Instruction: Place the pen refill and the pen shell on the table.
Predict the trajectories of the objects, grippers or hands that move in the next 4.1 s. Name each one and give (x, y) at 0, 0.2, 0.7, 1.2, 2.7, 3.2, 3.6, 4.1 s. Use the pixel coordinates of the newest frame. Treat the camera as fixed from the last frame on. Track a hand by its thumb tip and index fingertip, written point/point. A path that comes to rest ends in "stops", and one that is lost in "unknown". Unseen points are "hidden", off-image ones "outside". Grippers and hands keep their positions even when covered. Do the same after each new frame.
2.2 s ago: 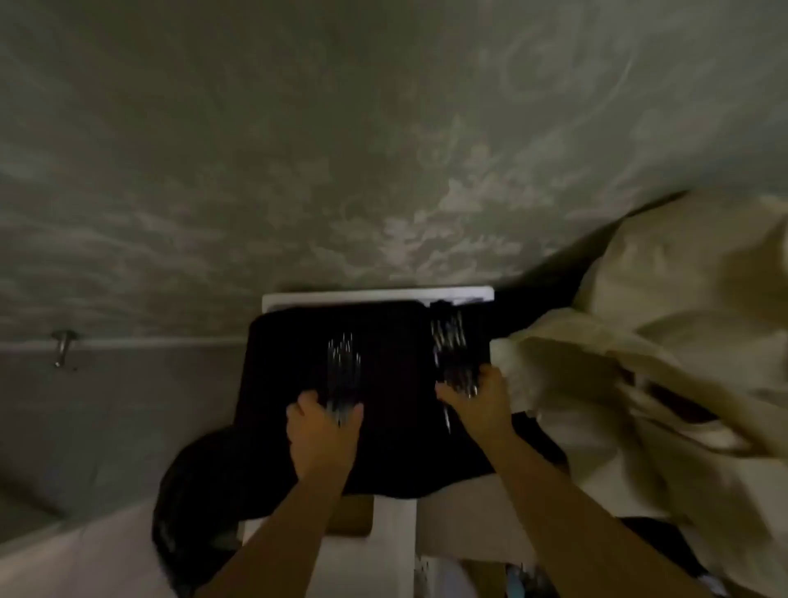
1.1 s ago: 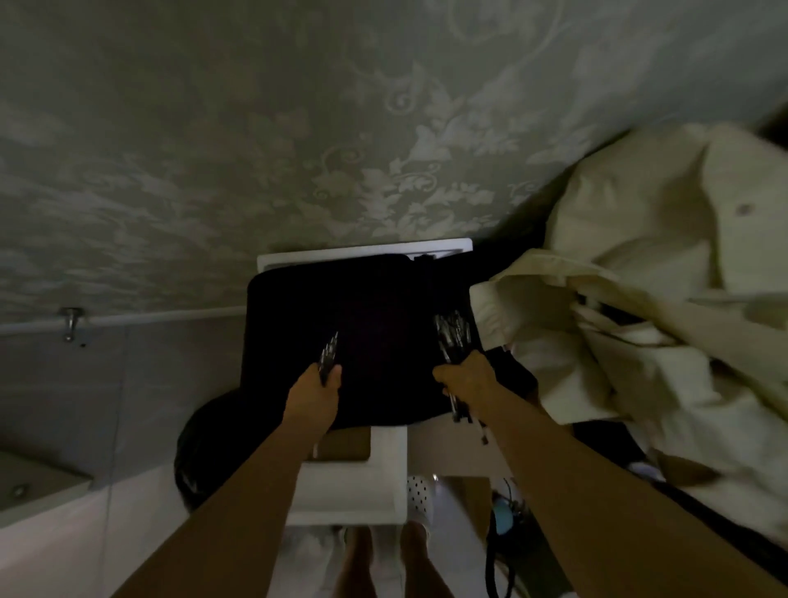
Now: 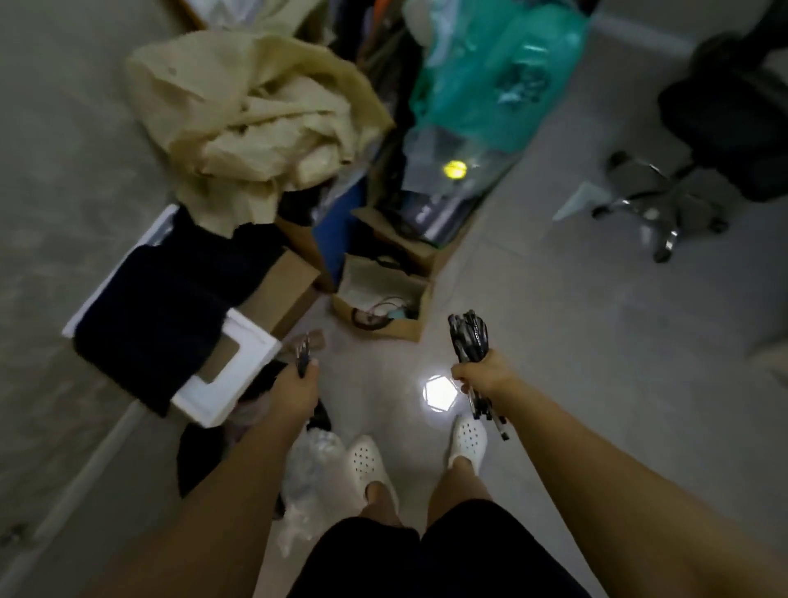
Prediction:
bunch of thin black pen refills: (302, 364) (405, 342) (651, 299) outside outside outside outside outside
bunch of black capped gel pens: (474, 360) (592, 386) outside outside outside outside outside outside
left hand: (315, 359)/(316, 375) (424, 341)/(420, 360) (677, 304)/(681, 318) outside outside outside outside outside
right hand: (456, 376)/(462, 372) (565, 397)/(576, 396) outside outside outside outside outside outside

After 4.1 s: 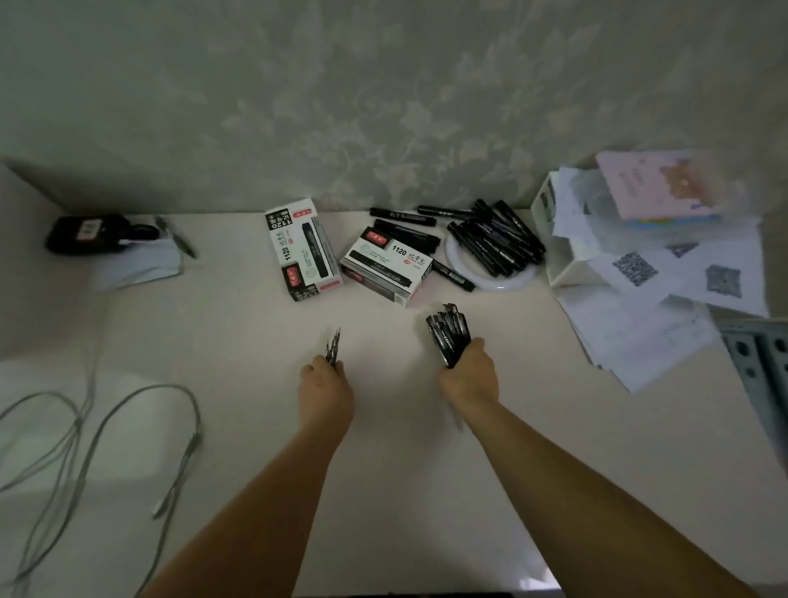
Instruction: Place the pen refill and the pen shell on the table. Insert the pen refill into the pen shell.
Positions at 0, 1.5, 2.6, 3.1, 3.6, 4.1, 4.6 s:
bunch of thin black pen refills: (332, 353) (319, 356) (309, 384) (323, 381) (292, 419) stops
bunch of black capped gel pens: (453, 345) (416, 464) (412, 470) (415, 462) stops
pen cap with black clip: hidden hidden hidden hidden hidden (383, 381) (368, 395)
left hand: (336, 361)/(324, 371) (346, 367)/(339, 341) (299, 416)/(262, 384) (349, 365)/(321, 321) (366, 367)/(358, 333) (356, 373)/(364, 368) (372, 377)/(359, 376)
right hand: (451, 371)/(465, 352) (408, 373)/(414, 360) (398, 371)/(409, 351) (398, 366)/(408, 351) (397, 360)/(406, 350) (396, 346)/(387, 350) (372, 364)/(370, 368)

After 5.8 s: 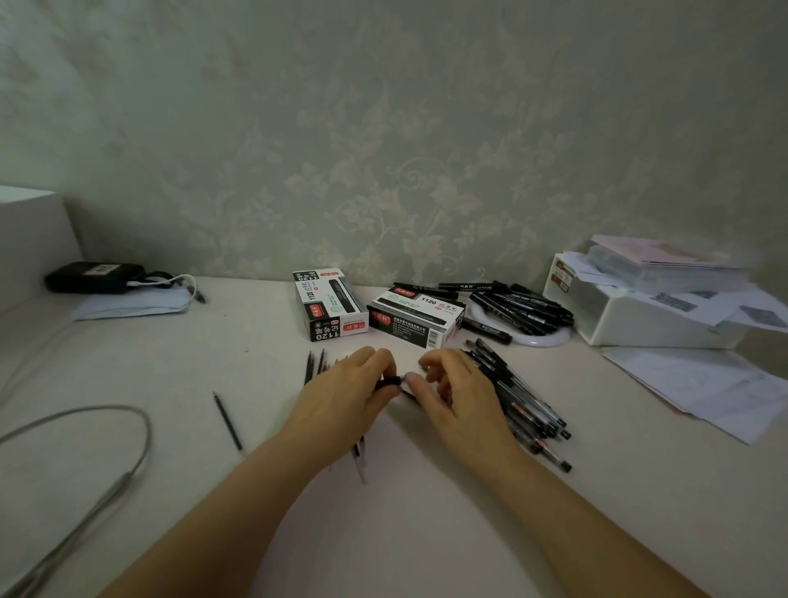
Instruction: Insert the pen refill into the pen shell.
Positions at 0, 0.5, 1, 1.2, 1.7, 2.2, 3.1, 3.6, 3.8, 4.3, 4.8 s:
clear gel pen shell with black grip: (384, 383) (401, 381) (401, 383) (405, 362) (397, 377) (398, 379) (402, 375) (403, 377) (391, 375) (376, 374) (354, 382)
small silver pen tip cone: (405, 380) (414, 380) (423, 381) (427, 361) (424, 370) (421, 378) (424, 414) stops
thin black pen refill: hidden hidden hidden hidden hidden hidden (419, 367) (456, 350) (536, 320) (525, 372) hidden
left hand: (403, 381)/(392, 375) (412, 379)/(413, 382) (414, 382)/(409, 380) (421, 361)/(415, 359) (411, 381)/(416, 371) (414, 380)/(408, 381) (403, 375)/(423, 357) (411, 377)/(423, 347) (404, 371)/(414, 355) (384, 369)/(390, 358) (380, 385)/(354, 389)
right hand: (409, 375)/(416, 367) (418, 379)/(410, 385) (424, 373)/(424, 374) (423, 349)/(424, 355) (415, 371)/(410, 375) (428, 385)/(424, 366) (428, 393)/(422, 378) (488, 329)/(470, 328) (541, 324)/(532, 324) (523, 367)/(522, 376) (523, 356)/(523, 372)

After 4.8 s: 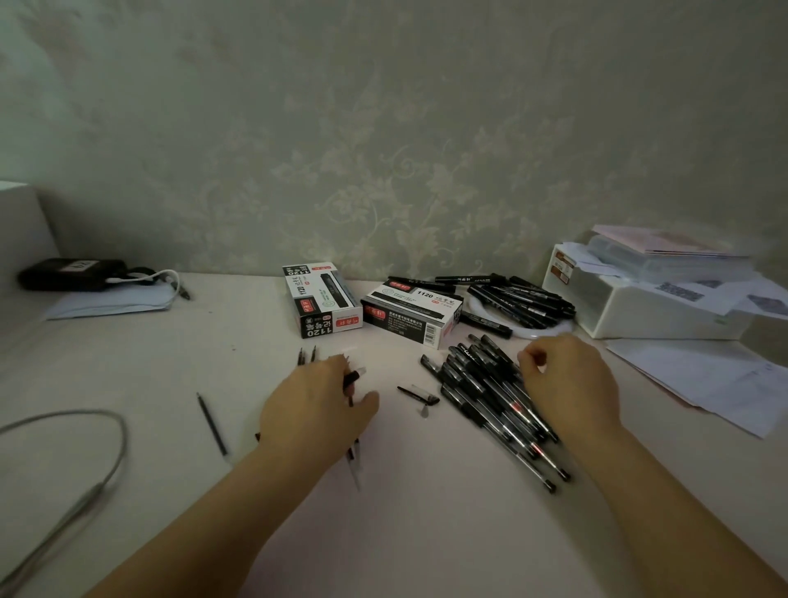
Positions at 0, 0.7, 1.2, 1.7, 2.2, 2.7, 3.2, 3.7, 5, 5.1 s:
clear gel pen shell with black grip: (347, 380) (351, 378) (388, 375) (387, 382) (392, 384) (381, 375) (387, 387) (390, 390) (396, 389) (398, 389)
small silver pen tip cone: (424, 412) (424, 412) (424, 412) (424, 412) (424, 412) (412, 410) (424, 374) (417, 383) (421, 385) (423, 385)
thin black pen refill: hidden (364, 386) (436, 363) (459, 356) (454, 353) (411, 360) (415, 376) hidden hidden hidden
left hand: (376, 383)/(347, 387) (356, 387)/(344, 396) (416, 377)/(397, 387) (413, 372)/(419, 371) (416, 377)/(425, 371) (404, 369)/(410, 366) (413, 378)/(419, 377) (417, 385)/(419, 376) (418, 389)/(423, 383) (420, 390)/(425, 385)
right hand: (526, 349)/(526, 367) (404, 383)/(398, 387) (424, 358)/(410, 382) (477, 335)/(454, 348) (453, 339)/(433, 353) (406, 404)/(409, 390) (429, 367)/(425, 363) (418, 381)/(416, 375) (420, 370)/(423, 390) (424, 364)/(429, 397)

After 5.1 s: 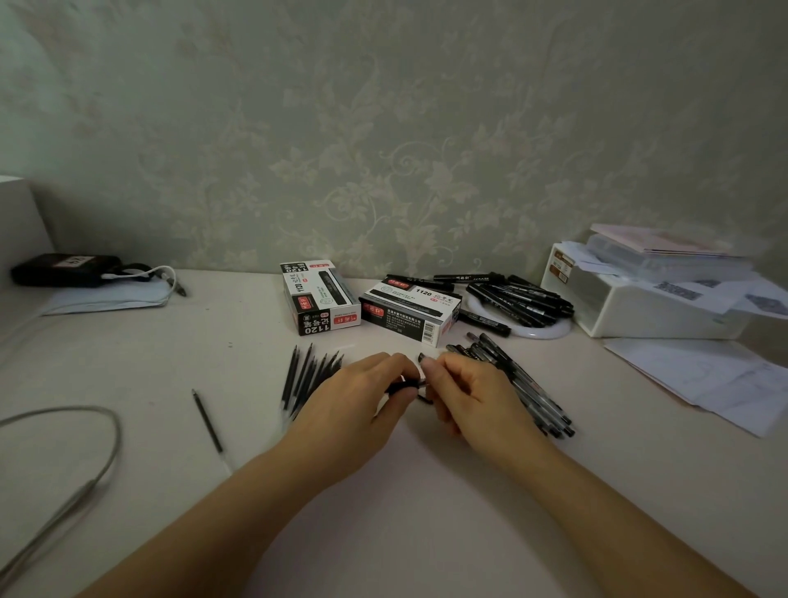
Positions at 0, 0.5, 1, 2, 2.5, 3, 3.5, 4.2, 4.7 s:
clear gel pen shell with black grip: (396, 386) (397, 378) (375, 374) (387, 384) (387, 385) (288, 346) (281, 364) (263, 403) (263, 403)
pen cap with black clip: (424, 398) (424, 398) (414, 387) (417, 383) (417, 383) (295, 333) (285, 356) stops
small silver pen tip cone: (421, 382) (420, 377) (404, 371) hidden hidden hidden hidden hidden hidden
clear gel pen shell with black grip: hidden hidden hidden hidden hidden hidden hidden (399, 423) (394, 384)
pen cap with black clip: hidden hidden hidden hidden hidden hidden hidden (441, 357) (423, 370)
left hand: (418, 387)/(423, 382) (413, 380)/(416, 377) (391, 371)/(395, 367) (399, 379)/(405, 373) (404, 379)/(408, 374) (294, 333)/(285, 343) (283, 352)/(268, 358) (436, 379)/(432, 404) (416, 376)/(386, 401)
right hand: (423, 361)/(427, 395) (421, 356)/(434, 399) (418, 384)/(413, 381) (415, 382)/(407, 375) (416, 382)/(406, 375) (439, 367)/(436, 354) (440, 387)/(456, 391) (426, 353)/(419, 369) (414, 367)/(411, 379)

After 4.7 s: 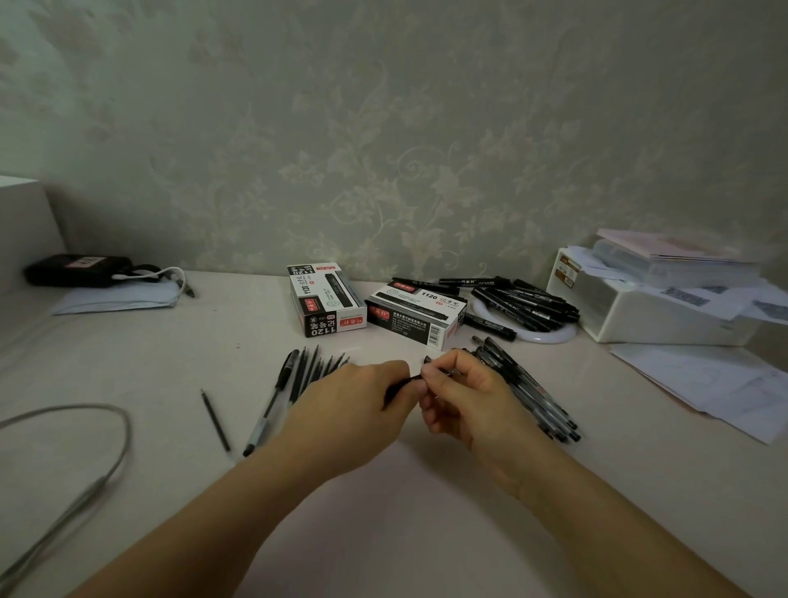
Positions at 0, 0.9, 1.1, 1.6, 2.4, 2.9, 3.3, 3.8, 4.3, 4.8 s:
pen cap with black clip: (431, 372) (421, 407) (430, 402) stops
small silver pen tip cone: hidden (408, 377) (415, 380) (419, 386) (418, 381) (431, 375) (428, 392) (425, 414) stops
thin black pen refill: hidden hidden hidden hidden hidden (418, 377) (416, 376) (423, 370) (450, 361) (527, 346)
left hand: (422, 378)/(393, 403) (402, 379)/(386, 377) (408, 383)/(395, 379) (416, 381)/(407, 387) (414, 382)/(408, 385) (412, 375)/(416, 370) (406, 378)/(423, 365) (414, 382)/(420, 353) (414, 381)/(437, 361) (412, 382)/(426, 362)
right hand: (420, 369)/(417, 382) (425, 403)/(427, 400) (425, 373)/(424, 372) (419, 379)/(416, 388) (419, 380)/(418, 376) (434, 366)/(430, 362) (427, 412)/(411, 407) (428, 367)/(419, 368) (454, 353)/(441, 353) (542, 353)/(532, 367)

